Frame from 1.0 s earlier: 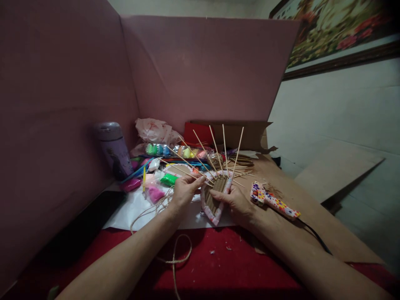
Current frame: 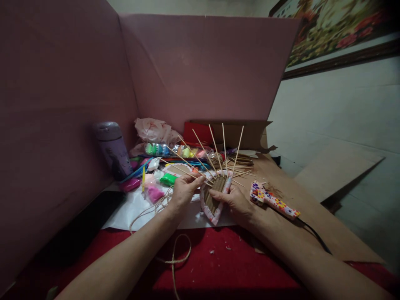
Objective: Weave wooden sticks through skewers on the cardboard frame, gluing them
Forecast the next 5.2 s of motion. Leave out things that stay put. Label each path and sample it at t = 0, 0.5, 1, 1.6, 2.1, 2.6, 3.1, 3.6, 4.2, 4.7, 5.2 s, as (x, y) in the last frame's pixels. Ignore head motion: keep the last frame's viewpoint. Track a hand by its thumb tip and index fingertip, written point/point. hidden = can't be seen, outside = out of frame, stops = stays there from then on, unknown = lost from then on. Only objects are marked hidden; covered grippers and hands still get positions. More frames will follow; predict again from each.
left hand: (207, 177)/(206, 179) (207, 177)/(205, 180) (207, 177)/(205, 179) (207, 177)/(205, 179) (207, 176)/(205, 180) (207, 177)/(205, 180) (207, 177)/(205, 180) (207, 177)/(205, 179) (206, 177)/(205, 179) (202, 171)/(205, 178) (198, 169)/(204, 176)

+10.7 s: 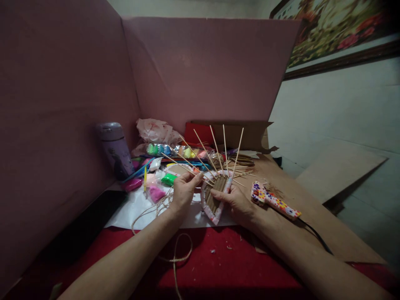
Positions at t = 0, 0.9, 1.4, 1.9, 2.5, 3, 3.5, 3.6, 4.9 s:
half-round cardboard frame with skewers: (216, 196) (216, 196) (215, 197) (214, 196) (214, 196) (214, 196) (217, 192) (217, 191) (210, 189)
thin wooden skewer: (188, 170) (188, 170) (188, 170) (189, 169) (189, 169) (188, 169) (195, 158) (196, 156) (191, 146)
left hand: (204, 173)/(203, 179) (204, 173)/(203, 179) (204, 173)/(202, 178) (203, 172)/(203, 178) (204, 172)/(203, 179) (204, 173)/(202, 179) (214, 181)/(212, 178) (214, 182)/(211, 177) (207, 178)/(203, 174)
right hand: (213, 191)/(210, 186) (212, 192)/(210, 187) (210, 193)/(207, 190) (209, 194)/(206, 190) (210, 194)/(206, 191) (210, 194)/(207, 190) (216, 186)/(212, 182) (216, 184)/(214, 182) (270, 198)/(266, 193)

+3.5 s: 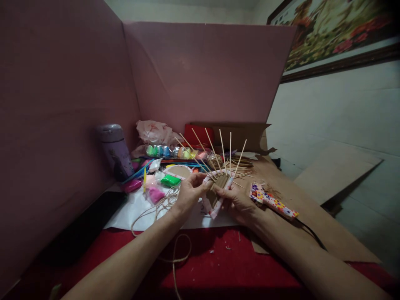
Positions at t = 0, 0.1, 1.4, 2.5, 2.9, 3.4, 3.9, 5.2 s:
half-round cardboard frame with skewers: (216, 193) (216, 192) (209, 190) (212, 195) (212, 195) (214, 185) (212, 181) (213, 193)
thin wooden skewer: (194, 159) (195, 158) (190, 147) (204, 145) (204, 145) (196, 151) (189, 152) (186, 167)
left hand: (213, 182)/(210, 179) (213, 183)/(210, 178) (205, 179)/(202, 176) (213, 188)/(209, 186) (213, 189)/(211, 186) (207, 176)/(204, 176) (204, 174)/(199, 178) (201, 173)/(199, 178)
right hand: (214, 187)/(211, 183) (215, 185)/(213, 183) (268, 199)/(264, 194) (224, 192)/(210, 176) (225, 193)/(210, 176) (229, 184)/(227, 189) (215, 188)/(217, 192) (207, 194)/(211, 201)

